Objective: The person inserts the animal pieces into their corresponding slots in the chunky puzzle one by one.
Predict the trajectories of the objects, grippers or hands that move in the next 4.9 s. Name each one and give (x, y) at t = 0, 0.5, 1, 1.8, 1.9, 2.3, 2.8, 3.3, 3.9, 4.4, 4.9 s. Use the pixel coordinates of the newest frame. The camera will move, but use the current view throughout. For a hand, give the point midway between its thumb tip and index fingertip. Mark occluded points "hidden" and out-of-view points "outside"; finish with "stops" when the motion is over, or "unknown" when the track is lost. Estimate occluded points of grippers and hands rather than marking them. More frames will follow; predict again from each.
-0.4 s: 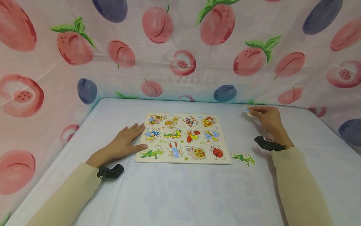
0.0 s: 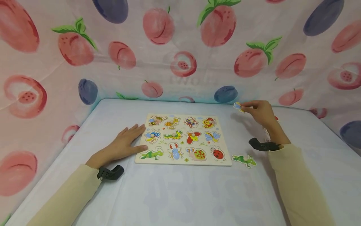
blue-winged dragonfly puzzle piece: (239, 107) (232, 113) (228, 117) (219, 124) (218, 125) (214, 130) (212, 134) stops
right hand: (242, 107) (234, 112) (231, 117) (221, 124) (220, 125) (217, 129) (215, 132) (214, 135) stops

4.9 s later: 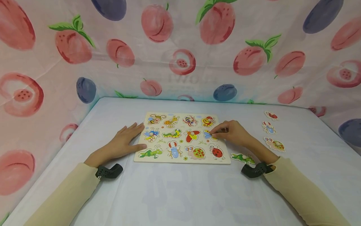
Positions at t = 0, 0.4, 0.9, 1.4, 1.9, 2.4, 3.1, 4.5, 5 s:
green grasshopper puzzle piece: (243, 158) (243, 158) (243, 158) (243, 158) (243, 158) (243, 158) (243, 158) (243, 158) (240, 151)
right hand: (212, 135) (212, 135) (212, 135) (213, 134) (224, 132) (235, 143) (241, 157) (244, 158) (242, 151)

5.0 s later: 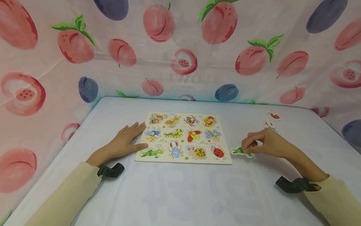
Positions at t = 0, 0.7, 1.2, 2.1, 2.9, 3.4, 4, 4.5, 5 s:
green grasshopper puzzle piece: (242, 151) (219, 143) (204, 143) (178, 143) (155, 147) (151, 152) stops
right hand: (244, 151) (222, 143) (208, 142) (181, 143) (159, 145) (154, 150) stops

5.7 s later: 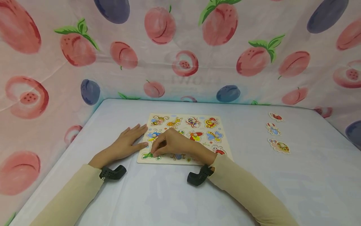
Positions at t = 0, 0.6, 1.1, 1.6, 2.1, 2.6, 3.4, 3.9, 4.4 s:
right hand: (154, 155) (155, 152) (170, 139) (196, 128) (222, 121) (244, 115) (270, 118) (274, 125) (273, 127)

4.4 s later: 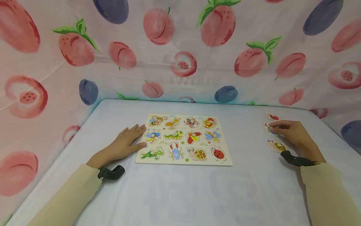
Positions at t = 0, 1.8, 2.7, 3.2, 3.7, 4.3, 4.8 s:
blue stag beetle puzzle piece: (270, 129) (270, 130) (269, 127) (264, 123) (256, 122) (247, 116) (235, 116)
right hand: (270, 127) (270, 127) (269, 125) (263, 121) (256, 119) (246, 114) (235, 115)

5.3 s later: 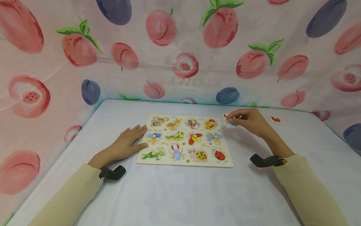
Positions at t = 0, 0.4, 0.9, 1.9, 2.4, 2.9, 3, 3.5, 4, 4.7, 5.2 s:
blue stag beetle puzzle piece: (229, 121) (223, 123) (213, 126) (196, 135) (189, 138) (182, 143) (180, 145) (178, 149) (177, 152) stops
right hand: (228, 119) (221, 122) (212, 125) (195, 133) (189, 138) (181, 142) (179, 143) (176, 147) (175, 150) stops

